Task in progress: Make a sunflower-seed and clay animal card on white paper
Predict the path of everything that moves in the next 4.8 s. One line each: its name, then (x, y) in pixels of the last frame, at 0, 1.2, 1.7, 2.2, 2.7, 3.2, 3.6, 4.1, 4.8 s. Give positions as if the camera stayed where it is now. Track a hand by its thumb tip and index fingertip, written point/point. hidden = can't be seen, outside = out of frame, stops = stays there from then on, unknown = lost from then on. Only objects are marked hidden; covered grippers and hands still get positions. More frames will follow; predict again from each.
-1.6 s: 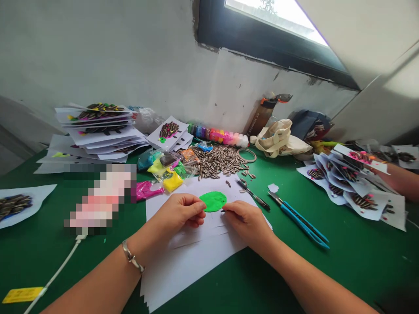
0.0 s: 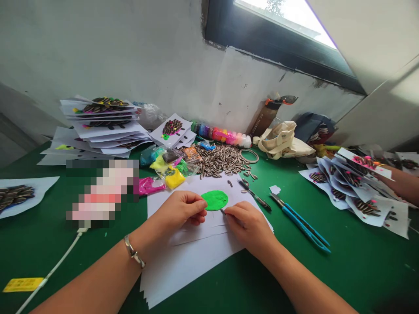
left hand: (214, 202)/(206, 209) (213, 202)/(206, 209) (212, 200)/(205, 208) (211, 195)/(203, 206) (210, 197)/(203, 207) (212, 198)/(203, 207) (212, 197)/(203, 207) (212, 197)/(204, 207) (214, 193)/(207, 209)
right hand: (230, 214)/(222, 216) (229, 214)/(218, 213) (234, 204)/(222, 197) (233, 199)/(219, 197) (236, 201)/(223, 198) (238, 204)/(223, 203) (240, 204)/(225, 205) (239, 205)/(227, 211) (217, 206)/(210, 203)

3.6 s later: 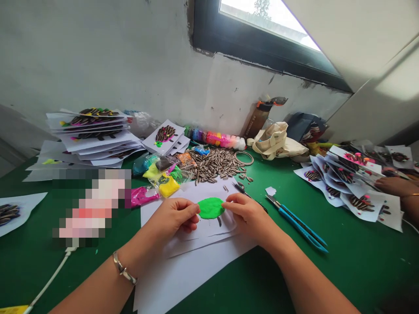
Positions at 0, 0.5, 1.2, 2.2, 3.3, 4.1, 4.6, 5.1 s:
left hand: (206, 206)/(198, 215) (206, 206)/(199, 215) (207, 202)/(202, 218) (213, 209)/(208, 228) (213, 216)/(209, 226) (197, 202)/(193, 217) (191, 202)/(191, 211) (191, 205)/(191, 206)
right hand: (236, 209)/(221, 211) (235, 210)/(224, 217) (212, 214)/(205, 212) (211, 214)/(205, 222) (212, 221)/(204, 216) (218, 217)/(211, 223) stops

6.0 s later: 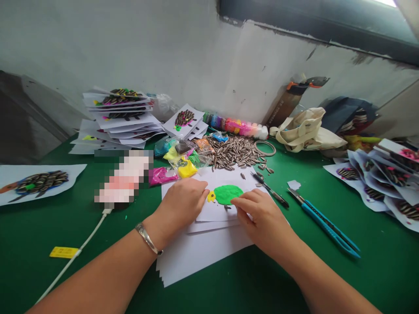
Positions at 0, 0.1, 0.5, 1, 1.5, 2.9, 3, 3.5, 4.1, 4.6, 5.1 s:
right hand: (240, 208)/(229, 210) (238, 212)/(229, 218) (238, 213)/(227, 218) (240, 213)/(225, 210) (245, 214)/(226, 210) (260, 209)/(242, 211) (258, 211)/(240, 214) (253, 211)/(242, 214) (257, 212)/(235, 206) (248, 218)/(223, 203) (248, 222)/(225, 211)

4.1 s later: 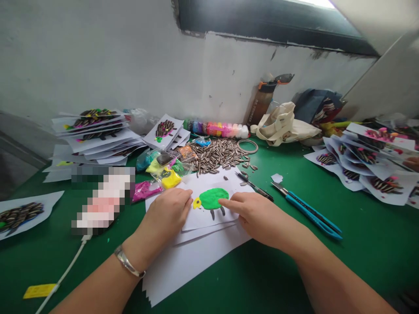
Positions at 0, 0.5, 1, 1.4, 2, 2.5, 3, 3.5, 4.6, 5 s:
right hand: (242, 213)/(221, 210) (235, 220)/(209, 209) (235, 225)/(212, 217) (237, 224)/(211, 219) (237, 223)/(215, 225) (233, 217)/(210, 211) (244, 219)/(222, 207) (248, 224)/(223, 210) (243, 221)/(224, 212) (234, 225)/(220, 209)

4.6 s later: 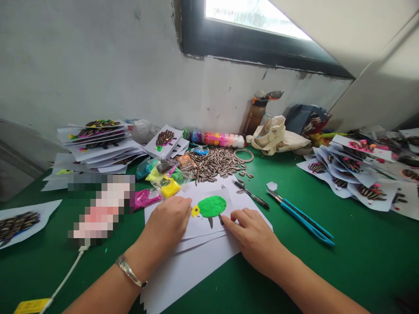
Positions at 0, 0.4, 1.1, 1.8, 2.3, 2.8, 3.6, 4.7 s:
left hand: (189, 206)/(192, 208) (189, 206)/(192, 208) (190, 211)/(190, 217) (121, 198)/(113, 190) (207, 238)/(204, 212) (206, 237)/(203, 208) (203, 237)/(200, 209) (203, 237)/(206, 218)
right hand: (242, 229)/(222, 220) (233, 232)/(219, 217) (220, 261)/(209, 232) (230, 246)/(222, 215) (229, 243)/(222, 218) (217, 263)/(208, 230) (225, 190)/(224, 195) (237, 195)/(234, 201)

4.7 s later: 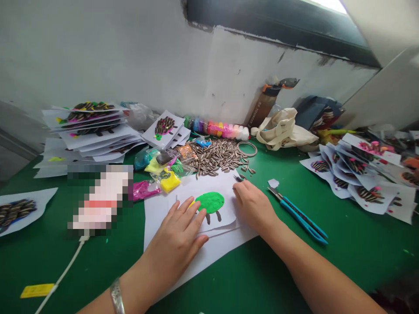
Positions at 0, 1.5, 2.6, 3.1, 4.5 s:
left hand: (202, 232)/(206, 214) (202, 231)/(205, 227) stops
right hand: (238, 192)/(235, 196) (208, 214)/(207, 217) (218, 222)/(216, 232) (217, 223)/(215, 233) (215, 211)/(212, 219)

